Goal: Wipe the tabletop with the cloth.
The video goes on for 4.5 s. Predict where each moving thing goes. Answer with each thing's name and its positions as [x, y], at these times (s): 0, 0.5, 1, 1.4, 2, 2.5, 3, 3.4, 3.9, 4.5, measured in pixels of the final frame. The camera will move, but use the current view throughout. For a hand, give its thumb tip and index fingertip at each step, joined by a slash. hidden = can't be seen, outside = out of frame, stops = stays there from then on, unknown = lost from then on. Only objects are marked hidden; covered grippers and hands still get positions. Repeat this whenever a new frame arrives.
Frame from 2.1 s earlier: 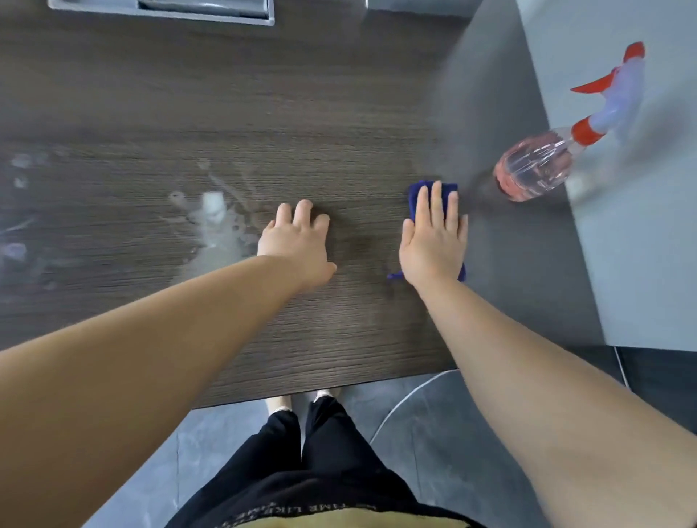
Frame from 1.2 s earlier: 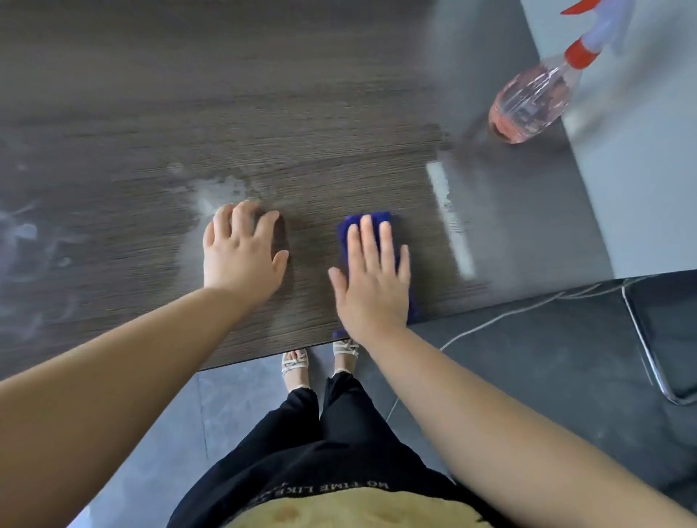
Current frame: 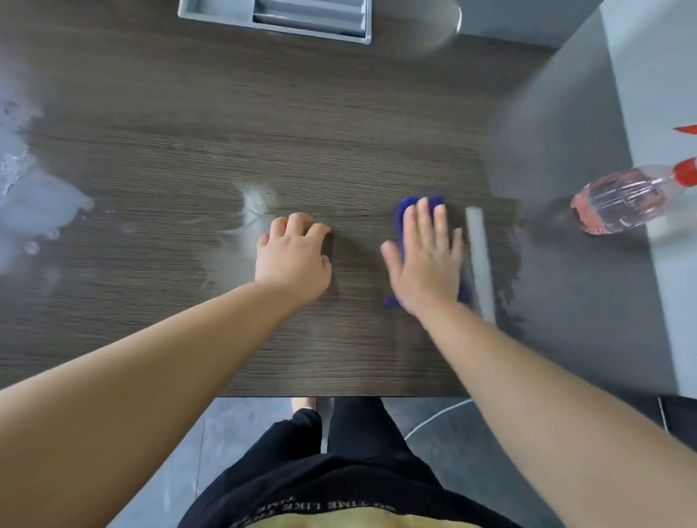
blue cloth: [425, 237] [443, 220] [461, 198] [457, 177] [489, 102] [479, 70] [431, 68] [412, 80] [434, 141] [431, 137]
left hand: [325, 251]/[326, 220] [407, 198]/[390, 153] [412, 213]/[383, 157] [403, 182]/[375, 128] [401, 182]/[374, 125] [399, 182]/[373, 126] [400, 181]/[373, 122] [398, 180]/[372, 115] [397, 177]/[359, 106] [314, 215]/[277, 167]
right hand: [386, 242]/[409, 209] [418, 240]/[423, 202] [443, 223]/[436, 191] [434, 197]/[433, 166] [466, 113]/[469, 88] [458, 68]/[476, 45] [401, 75]/[417, 42] [387, 92]/[391, 62] [428, 165]/[411, 140] [409, 138]/[421, 107]

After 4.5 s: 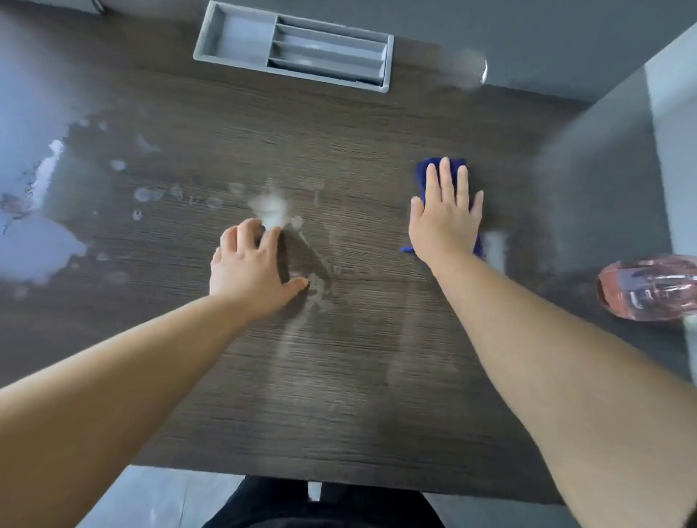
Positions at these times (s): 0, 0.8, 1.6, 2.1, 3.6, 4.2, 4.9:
blue cloth: [444, 196] [359, 247] [337, 322] [398, 372] [372, 364] [274, 378] [297, 343]
left hand: [309, 277]/[276, 222] [300, 318]/[267, 229] [299, 317]/[268, 235] [306, 384]/[313, 324] [198, 418]/[182, 350] [171, 402]/[149, 332] [170, 402]/[150, 333]
right hand: [420, 196]/[435, 163] [346, 273]/[335, 238] [313, 356]/[313, 310] [368, 395]/[376, 348] [337, 364]/[360, 322] [232, 388]/[261, 341] [275, 370]/[272, 324]

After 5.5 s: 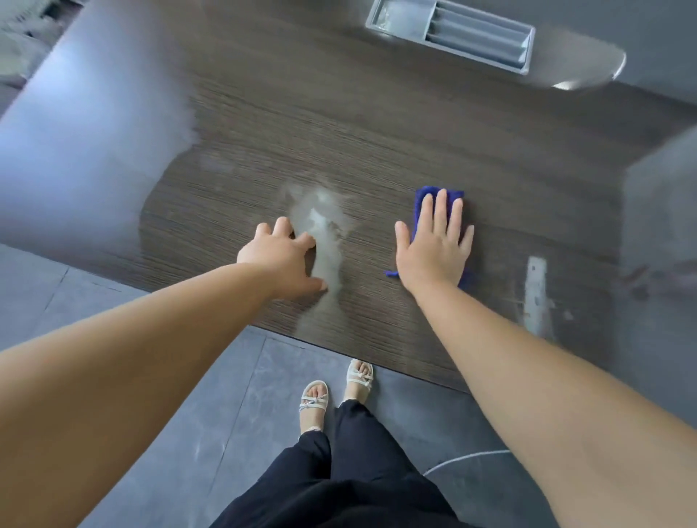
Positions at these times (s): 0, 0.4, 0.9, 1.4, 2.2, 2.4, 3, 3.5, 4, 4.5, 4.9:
blue cloth: [438, 224] [468, 196] [471, 170] [452, 164] [497, 144] [430, 142] [507, 114] [506, 106] [458, 93] [420, 90] [372, 86]
left hand: [328, 285]/[310, 241] [353, 229]/[339, 193] [359, 236]/[336, 194] [365, 182]/[345, 158] [374, 181]/[376, 119] [374, 182]/[378, 121] [374, 180]/[377, 121] [373, 182]/[375, 124] [373, 179]/[375, 124] [379, 153]/[375, 110] [315, 136]/[309, 73]
right hand: [401, 223]/[428, 196] [437, 196]/[457, 168] [439, 168]/[460, 141] [415, 163]/[440, 137] [470, 133]/[502, 120] [409, 158]/[415, 131] [482, 108]/[507, 92] [477, 95]/[508, 85] [432, 95]/[450, 69] [394, 104]/[400, 74] [349, 105]/[351, 81]

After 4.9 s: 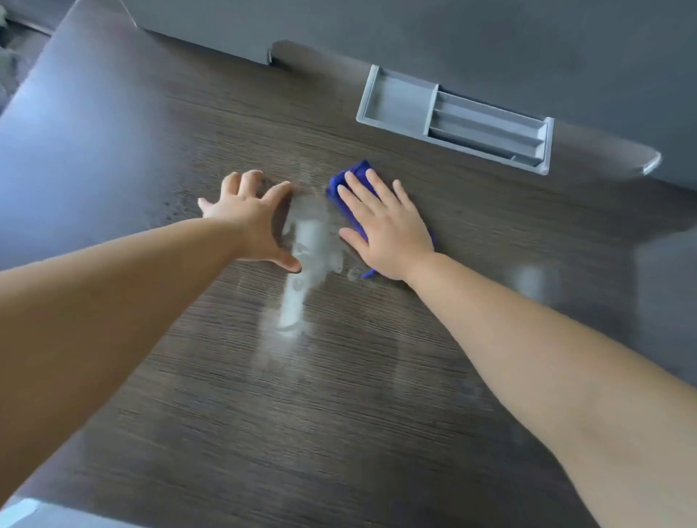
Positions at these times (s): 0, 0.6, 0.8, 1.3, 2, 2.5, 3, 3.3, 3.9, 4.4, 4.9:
blue cloth: [368, 202] [371, 161] [327, 191] [322, 153] [333, 106] [319, 112] [269, 125] [272, 101] [219, 143] [169, 222] [184, 310]
left hand: [301, 272]/[291, 185] [297, 271]/[281, 180] [297, 272]/[281, 182] [255, 249]/[236, 165] [248, 257]/[235, 160] [248, 256]/[235, 159] [225, 209]/[211, 162] [191, 225]/[160, 160] [161, 205]/[143, 160] [117, 259]/[117, 233] [125, 318]/[116, 282]
right hand: [341, 230]/[343, 191] [341, 169]/[355, 134] [304, 217]/[305, 182] [298, 174]/[300, 139] [302, 113]/[323, 83] [286, 116]/[308, 87] [239, 141]/[253, 103] [246, 115]/[255, 77] [184, 159]/[197, 119] [146, 258]/[148, 214] [159, 358]/[152, 312]

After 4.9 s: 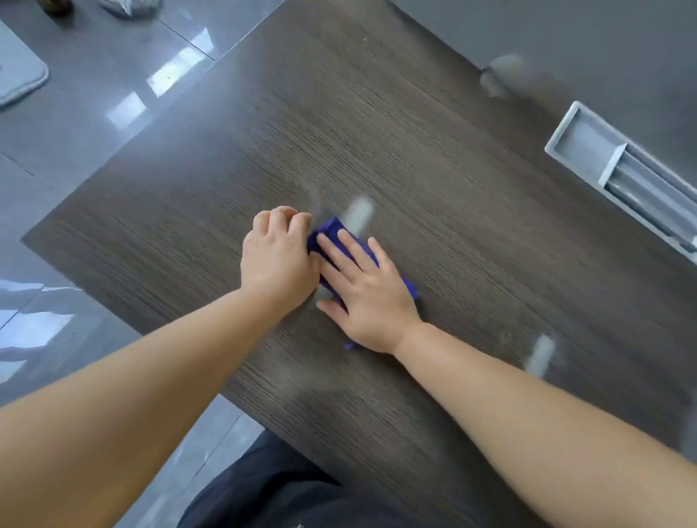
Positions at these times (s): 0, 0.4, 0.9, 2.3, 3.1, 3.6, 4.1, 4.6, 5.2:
blue cloth: [351, 261] [366, 283] [327, 338] [247, 275] [397, 427] [460, 480] [486, 454] [544, 512] outside
left hand: [307, 249]/[304, 214] [290, 314]/[281, 268] [265, 311]/[273, 264] [157, 316]/[169, 284] [261, 378]/[282, 340] [351, 459]/[360, 422] [448, 482]/[457, 443] [492, 523]/[515, 483] outside/[495, 502]
right hand: [320, 294]/[319, 252] [332, 306]/[345, 260] [298, 378]/[300, 325] [203, 287]/[232, 245] [358, 433]/[386, 390] [423, 485]/[445, 441] [456, 469]/[469, 417] [508, 523]/[522, 474] outside

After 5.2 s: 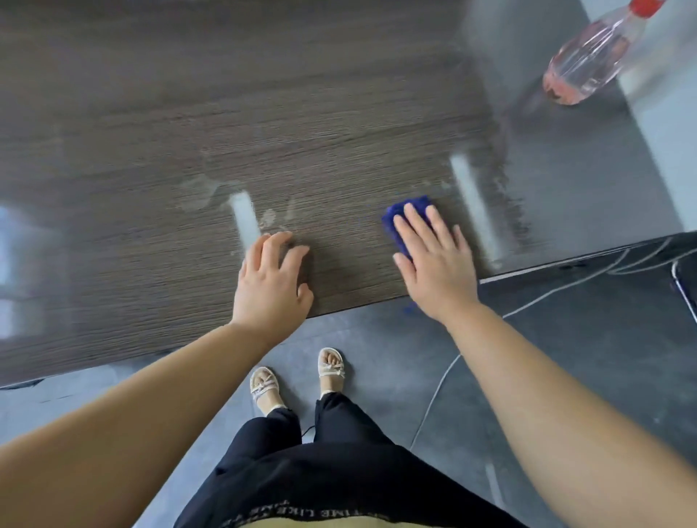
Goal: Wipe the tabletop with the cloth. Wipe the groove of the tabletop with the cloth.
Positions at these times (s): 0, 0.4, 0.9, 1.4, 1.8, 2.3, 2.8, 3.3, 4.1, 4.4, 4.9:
blue cloth: [423, 240] [295, 269] [246, 257] [212, 185] [258, 120] [204, 30] outside outside outside outside outside
left hand: [297, 293]/[298, 257] [236, 290]/[223, 256] [182, 280]/[176, 252] [139, 242]/[137, 220] [150, 179]/[149, 160] [144, 86]/[132, 68] [173, 61]/[116, 17] [176, 34]/outside [177, 42]/outside stops
right hand: [396, 256]/[396, 224] [270, 299]/[271, 260] [217, 284]/[224, 245] [182, 205]/[190, 160] [227, 134]/[236, 95] [184, 45]/[180, 12] outside [145, 2]/outside outside outside outside

